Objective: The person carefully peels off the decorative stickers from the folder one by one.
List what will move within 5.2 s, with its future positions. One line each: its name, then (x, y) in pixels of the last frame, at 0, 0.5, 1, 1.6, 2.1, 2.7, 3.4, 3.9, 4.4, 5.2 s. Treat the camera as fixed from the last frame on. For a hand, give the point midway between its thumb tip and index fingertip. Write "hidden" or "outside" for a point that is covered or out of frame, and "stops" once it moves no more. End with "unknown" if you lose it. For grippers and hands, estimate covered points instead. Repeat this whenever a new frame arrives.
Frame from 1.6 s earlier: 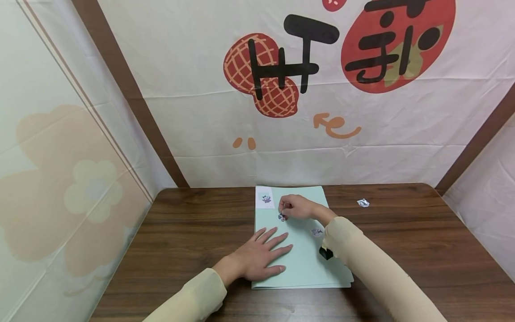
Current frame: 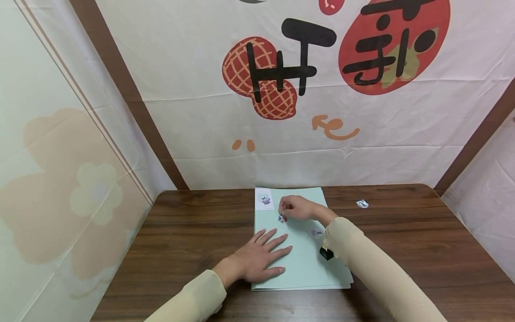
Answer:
pink and purple cartoon sticker: (282, 218) (282, 218) (283, 216) (283, 215) (286, 212) (298, 207) (317, 204) (338, 205) (353, 207) (359, 211)
right hand: (271, 212) (271, 211) (272, 209) (272, 208) (275, 208) (287, 206) (306, 205) (328, 204) (341, 205) (346, 210)

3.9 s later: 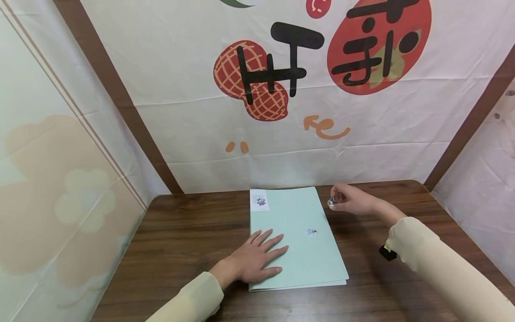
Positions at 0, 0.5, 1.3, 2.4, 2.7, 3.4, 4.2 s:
pink and purple cartoon sticker: (332, 203) (346, 205) (352, 208) (351, 220) stops
right hand: (321, 202) (334, 204) (340, 208) (339, 220) (338, 220) (338, 219) (334, 210)

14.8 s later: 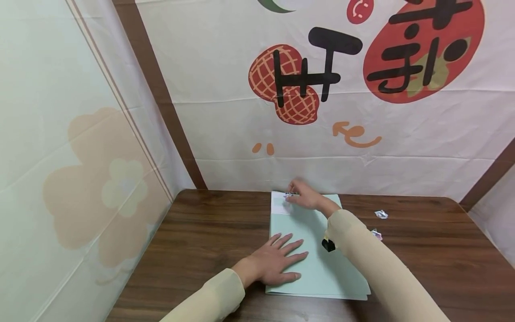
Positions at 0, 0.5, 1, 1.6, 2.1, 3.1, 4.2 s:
purple and blue cartoon sticker: (289, 196) (298, 192) (308, 191) (321, 191) (336, 192) (369, 201) (396, 231)
right hand: (278, 195) (283, 192) (292, 191) (309, 190) (322, 191) (355, 199) (382, 228)

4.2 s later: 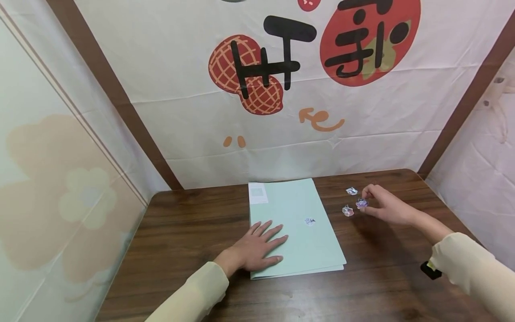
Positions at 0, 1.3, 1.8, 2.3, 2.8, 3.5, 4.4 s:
purple and blue cartoon sticker: (362, 205) (363, 232) (363, 232) (364, 233) (364, 233) (364, 233) hidden
right hand: (351, 204) (352, 230) (351, 231) (351, 220) (339, 209) (316, 212) (303, 221)

